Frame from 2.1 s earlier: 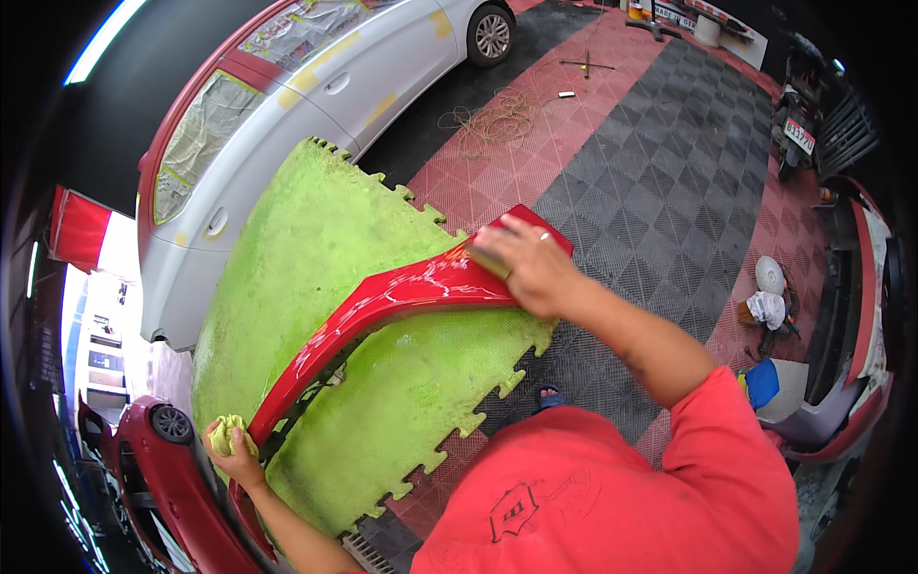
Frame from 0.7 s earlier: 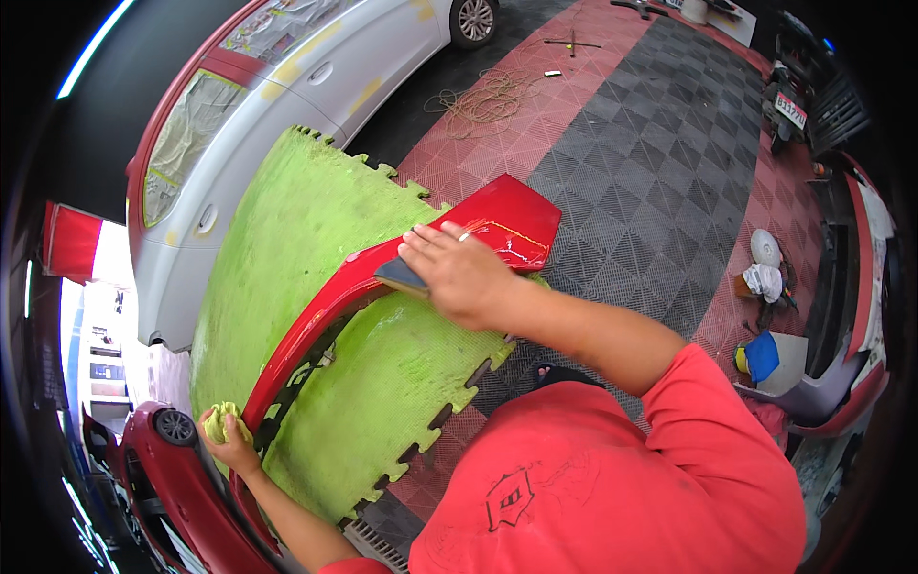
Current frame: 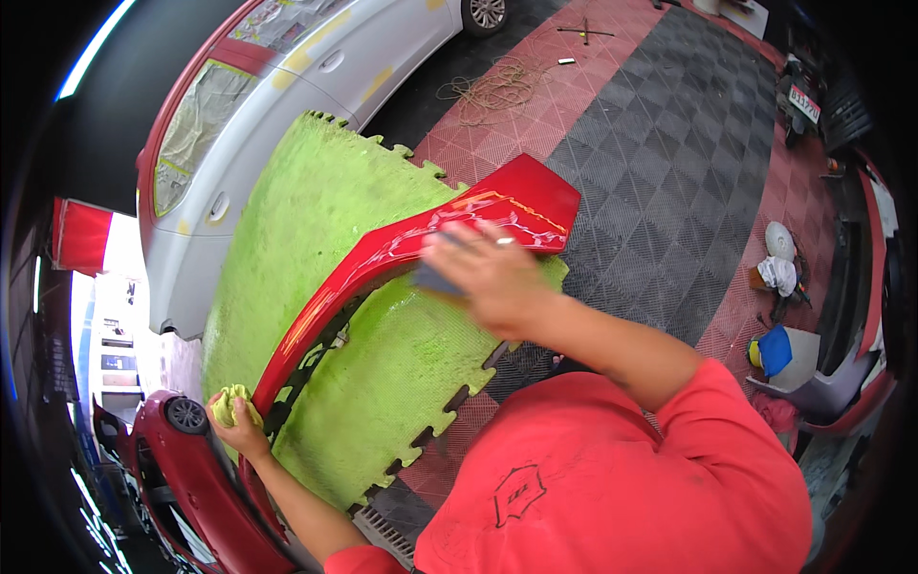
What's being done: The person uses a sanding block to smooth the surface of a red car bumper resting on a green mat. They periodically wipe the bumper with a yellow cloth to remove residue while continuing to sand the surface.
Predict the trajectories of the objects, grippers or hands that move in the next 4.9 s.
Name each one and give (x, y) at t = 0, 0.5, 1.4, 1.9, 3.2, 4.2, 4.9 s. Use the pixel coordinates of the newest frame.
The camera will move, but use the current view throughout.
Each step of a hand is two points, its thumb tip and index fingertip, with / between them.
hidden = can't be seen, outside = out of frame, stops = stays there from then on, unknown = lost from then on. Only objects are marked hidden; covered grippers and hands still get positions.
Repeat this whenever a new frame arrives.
red car bumper: (287, 359) (293, 353) (299, 338) (298, 348) (295, 354) (299, 345) (288, 363)
gray sanding block: (442, 278) (530, 266) (555, 270) (565, 236) (549, 185) (483, 208) (543, 165)
yellow cloth: (234, 406) (233, 408) (233, 410) (234, 409) (236, 406) (239, 402) (522, 200)
left hand: (236, 397)/(223, 393) (235, 399)/(223, 395) (234, 402)/(222, 397) (238, 400)/(225, 396) (238, 398)/(226, 394) (243, 395)/(227, 391) (528, 208)/(516, 182)
right hand: (462, 288)/(430, 246) (540, 271)/(524, 235) (559, 282)/(550, 239) (578, 247)/(564, 208) (546, 195)/(540, 173) (481, 215)/(471, 189) (528, 175)/(534, 184)

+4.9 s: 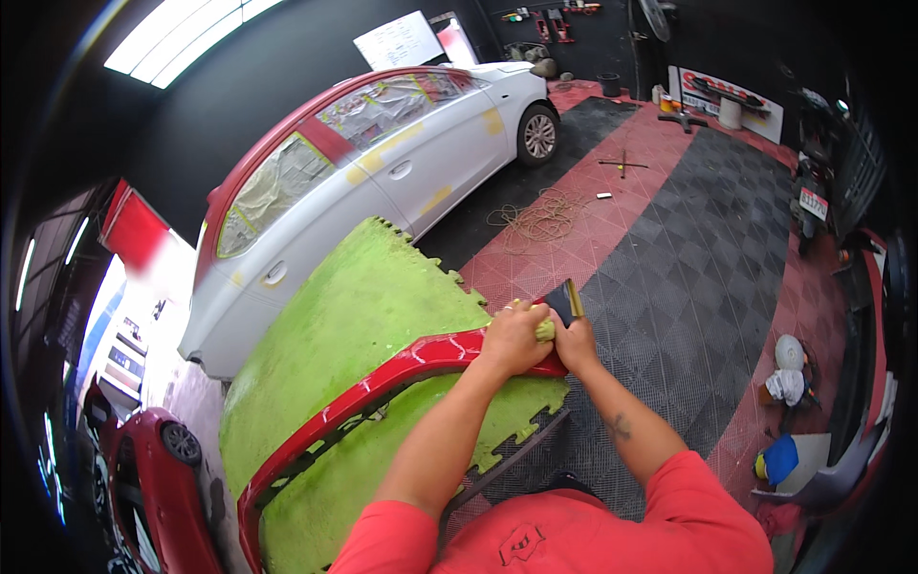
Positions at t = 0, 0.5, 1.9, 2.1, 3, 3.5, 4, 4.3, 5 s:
red car bumper: (324, 422) (351, 395) (314, 431) (308, 441) (292, 452) (279, 469) (294, 456) (308, 439) (321, 433)
gray sanding block: (562, 301) (582, 279) (277, 482) (353, 398) (280, 467) (292, 450) (346, 398) (296, 449) (339, 400)
yellow cloth: (541, 329) (285, 416) (248, 487) stops
left hand: (545, 336)/(538, 314) (295, 419)/(281, 408) (251, 484)/(243, 477) (252, 486)/(244, 478) (255, 486)/(245, 477) (254, 488)/(244, 478) (254, 489)/(244, 479) (252, 489)/(242, 478) (247, 486)/(241, 478)
right hand: (549, 309)/(554, 316) (568, 291)/(582, 277) (288, 477)/(278, 469) (362, 404)/(352, 393) (293, 468)/(285, 463) (301, 454)/(294, 447) (355, 406)/(345, 395) (314, 445)/(304, 438) (351, 402)/(351, 398)

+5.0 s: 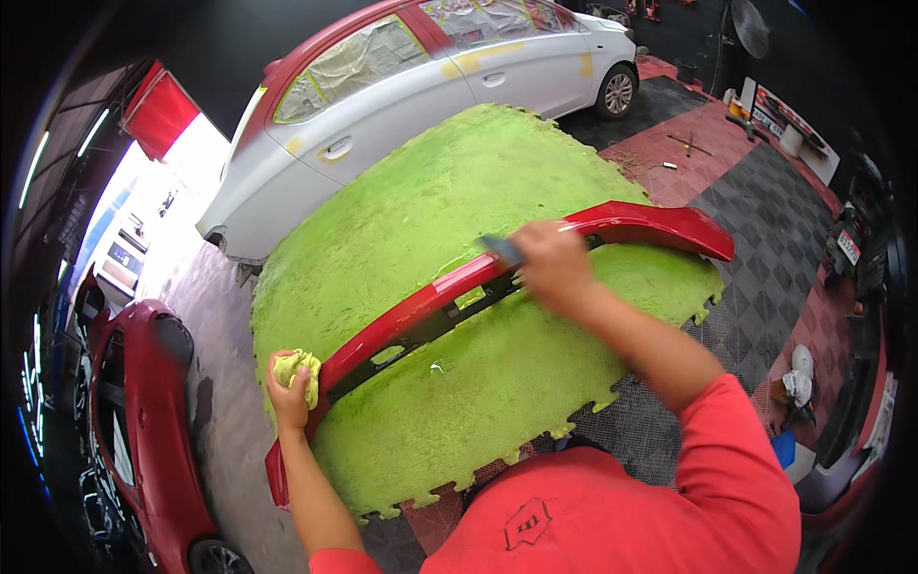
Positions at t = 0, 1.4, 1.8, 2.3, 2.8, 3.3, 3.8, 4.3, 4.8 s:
red car bumper: (430, 301) (429, 288) (437, 280) (461, 266) (457, 266) (429, 291) (403, 307) (402, 306) (389, 319)
gray sanding block: (503, 250) (342, 375) (505, 252) (625, 220) (687, 232) (400, 331) (422, 321) (443, 288) (441, 299)
yellow cloth: (297, 373) (316, 344) (313, 350) (305, 355) (306, 354) (317, 347) (318, 345) (365, 305) (276, 475)
left hand: (303, 368)/(293, 356) (328, 340)/(316, 329) (326, 345)/(314, 334) (320, 354)/(308, 338) (324, 353)/(308, 338) (330, 347)/(316, 336) (325, 343)/(310, 332) (373, 319)/(362, 310) (279, 471)/(266, 466)
right hand: (522, 253)/(521, 248) (359, 372)/(341, 346) (519, 261)/(510, 228) (637, 234)/(637, 202) (695, 248)/(700, 214) (421, 331)/(395, 302) (437, 319)/(404, 301) (447, 291)/(428, 274) (442, 296)/(417, 279)

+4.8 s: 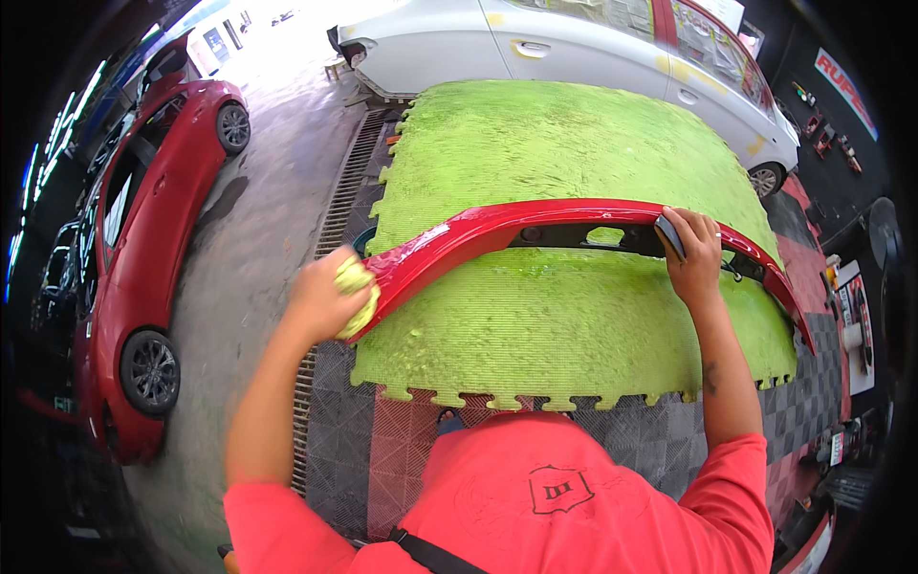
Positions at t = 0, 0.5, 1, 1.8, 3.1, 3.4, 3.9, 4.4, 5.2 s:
red car bumper: (608, 217) (602, 219) (596, 217) (570, 226) (638, 224) (611, 220) (637, 227) (619, 223) (609, 227)
gray sanding block: (670, 237) (637, 232) (552, 238) (432, 287) (652, 223) (651, 226) (618, 261) (524, 252) (581, 243)
yellow cloth: (356, 291) (343, 322) (326, 297) (333, 294) (610, 214) (536, 218) (451, 255) stops
left hand: (365, 289)/(349, 274) (354, 341)/(352, 309) (354, 307)/(325, 277) (359, 307)/(329, 276) (633, 200)/(614, 191) (561, 202)/(544, 196) (471, 259)/(451, 232) (471, 255)/(454, 230) (468, 251)/(450, 226)
right hand: (668, 235)/(667, 207) (648, 233)/(645, 200) (578, 246)/(556, 203) (453, 299)/(412, 256) (649, 222)/(657, 200) (648, 229)/(657, 201) (633, 254)/(615, 224) (546, 248)/(529, 217) (579, 249)/(571, 213)

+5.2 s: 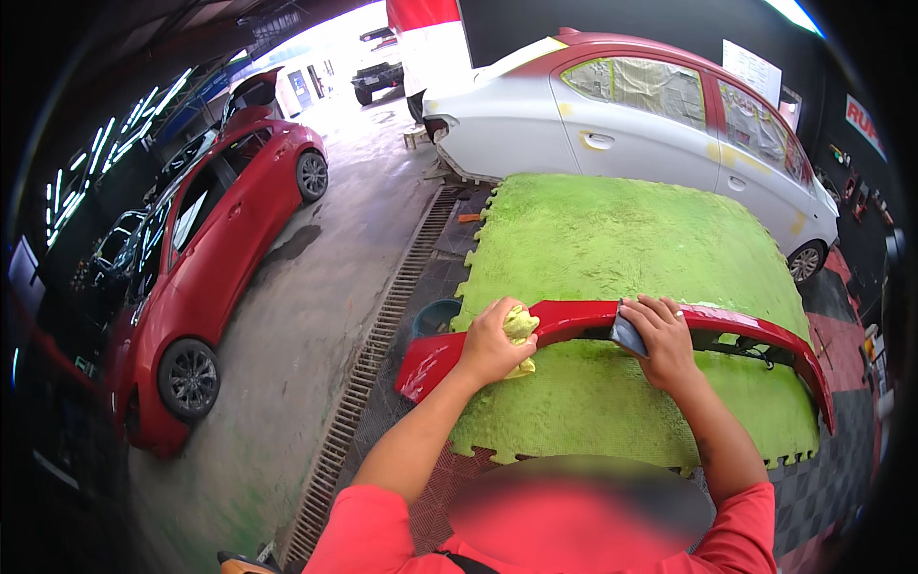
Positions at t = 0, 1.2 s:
gray sanding block: (628, 333) (547, 332)
left hand: (532, 335)/(519, 312) (539, 338)/(538, 304)
right hand: (626, 338)/(621, 306) (562, 340)/(554, 300)

